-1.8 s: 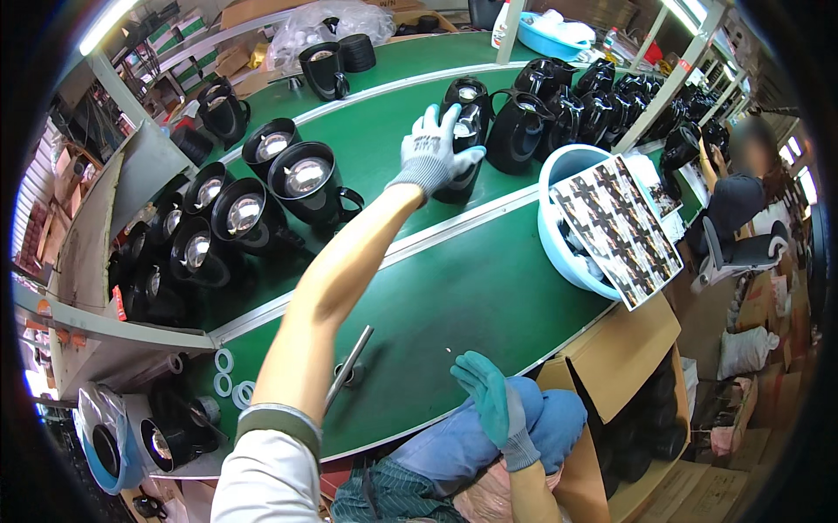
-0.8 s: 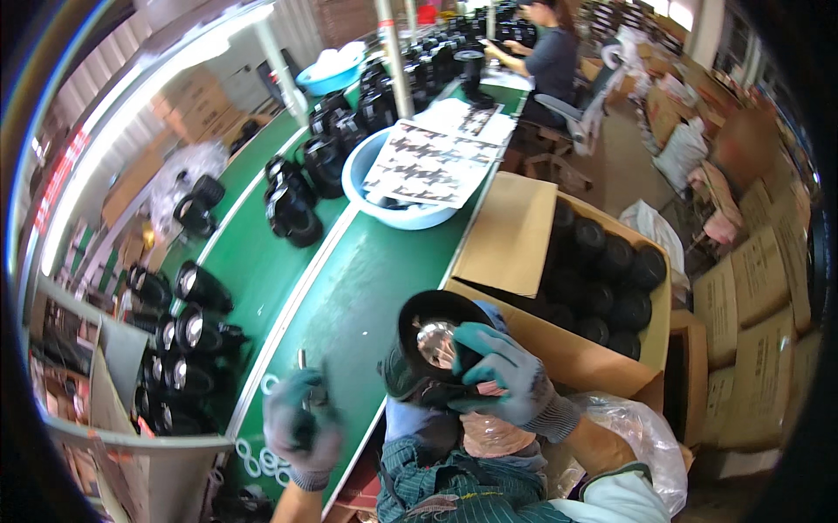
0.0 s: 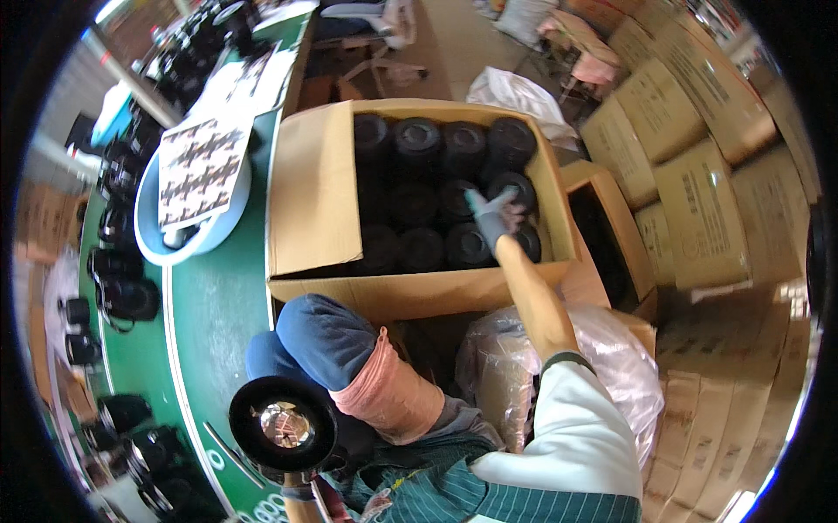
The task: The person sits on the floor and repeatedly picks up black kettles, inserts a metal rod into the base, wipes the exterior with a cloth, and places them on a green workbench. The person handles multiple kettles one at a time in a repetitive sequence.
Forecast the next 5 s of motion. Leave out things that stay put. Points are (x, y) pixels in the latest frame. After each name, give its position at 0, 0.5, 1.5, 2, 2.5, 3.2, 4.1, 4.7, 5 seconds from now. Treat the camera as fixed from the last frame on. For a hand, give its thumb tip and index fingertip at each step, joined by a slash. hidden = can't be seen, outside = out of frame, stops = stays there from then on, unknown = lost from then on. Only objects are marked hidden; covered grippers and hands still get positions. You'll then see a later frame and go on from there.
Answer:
black kettle: (284, 426) (320, 424) (318, 471) (322, 459) (318, 445) (297, 464) (335, 425) (355, 428) (355, 442)
metal T-handle wrench: (234, 455) (234, 455) (234, 455) (234, 455) (234, 455) (234, 455) (234, 455) (301, 434) (309, 443)
round black kettle base: hidden (449, 182) (367, 434) (387, 398) (366, 382) (335, 441) (335, 412) (349, 416) (347, 436)
left hand: (291, 430)/(288, 410) (302, 441)/(301, 419) (278, 471)/(275, 454) (268, 480)/(254, 467) (272, 483)/(253, 473) (263, 472)/(251, 453) (258, 451)/(229, 450) (330, 451)/(287, 411) (315, 448)/(295, 428)
right hand: (449, 195)/(497, 188) (441, 207)/(454, 183) (398, 484)/(300, 433) (359, 433)/(324, 370) (334, 428)/(327, 373) (347, 508)/(260, 437) (345, 458)/(280, 429) (310, 364)/(284, 351) (330, 404)/(307, 404)

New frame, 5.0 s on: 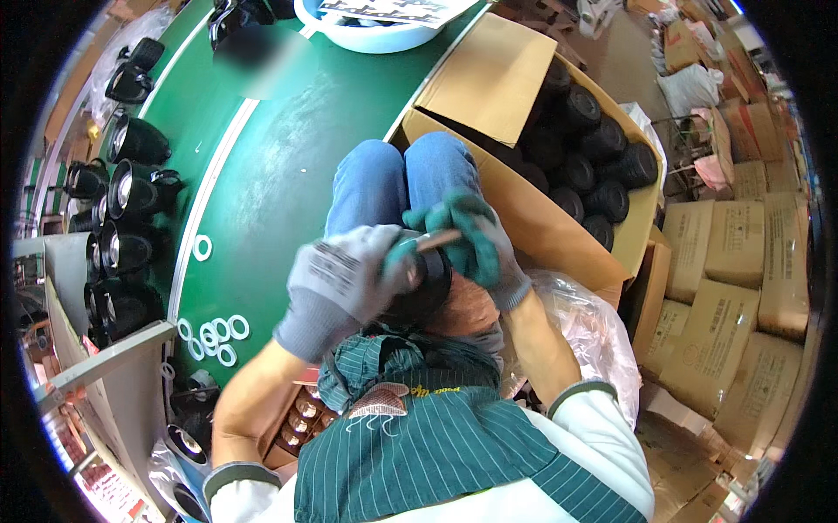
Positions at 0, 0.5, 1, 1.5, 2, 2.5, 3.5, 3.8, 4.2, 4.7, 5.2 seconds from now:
black kettle: (416, 288) (416, 288) (416, 288) (412, 189) (231, 127) (193, 69) stops
black kettle: (138, 140) (138, 140) (138, 140) (138, 140) (138, 140) (126, 143) (325, 189) (359, 233) (321, 281) (359, 272) (378, 264)
metal T-handle wrench: (416, 246) (385, 270) (310, 183) (240, 229) stops
round black kettle base: (422, 272) (422, 272) (422, 272) (464, 118) (264, 85) hidden hidden hidden hidden hidden hidden
round black kettle base: hidden hidden hidden hidden hidden hidden hidden hidden hidden (517, 170) (467, 242)
left hand: (405, 260)/(393, 229) (439, 186)/(466, 183) (252, 171)/(287, 179) (278, 260)/(233, 228) (229, 165)/(189, 141) (150, 89)/(134, 88) (240, 261)/(228, 197) (299, 284)/(294, 245) (307, 271)/(302, 244) (350, 277)/(350, 255) (354, 270)/(360, 246)
right hand: (466, 224)/(436, 211) (412, 404)/(425, 373) (413, 351)/(415, 252) (454, 167)/(469, 111) (333, 99)/(311, 121) (319, 129)/(298, 150) (370, 251)/(364, 184) (464, 310)/(484, 248) (507, 231)/(507, 185) (485, 162)/(522, 136) (467, 333)/(477, 184)

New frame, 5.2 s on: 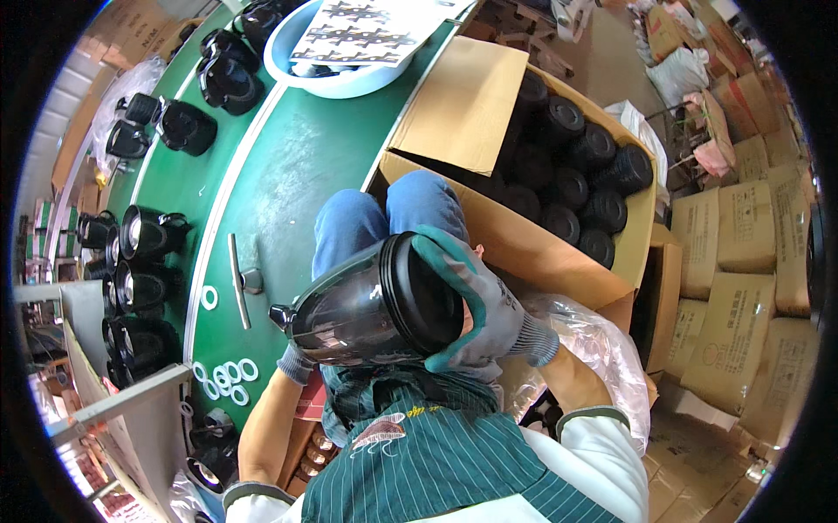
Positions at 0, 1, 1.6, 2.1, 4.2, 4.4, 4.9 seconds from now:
black kettle: (367, 307) (317, 340) (308, 326) (312, 332) (206, 155) (205, 132) (227, 102)
round black kettle base: (427, 293) (383, 326) (414, 287) (420, 294) hidden hidden hidden
left hand: (344, 314)/(350, 290) (303, 311)/(304, 288) (271, 319)/(268, 292) (274, 317)/(275, 295) (189, 155)/(183, 153) (193, 114)/(180, 131) (208, 423)/(184, 427)
right hand: (437, 377)/(429, 235) (378, 394)/(372, 267) (421, 405)/(383, 278) (424, 407)/(382, 256) (259, 152)/(261, 158) (228, 137)/(227, 155) (238, 107)/(242, 122)

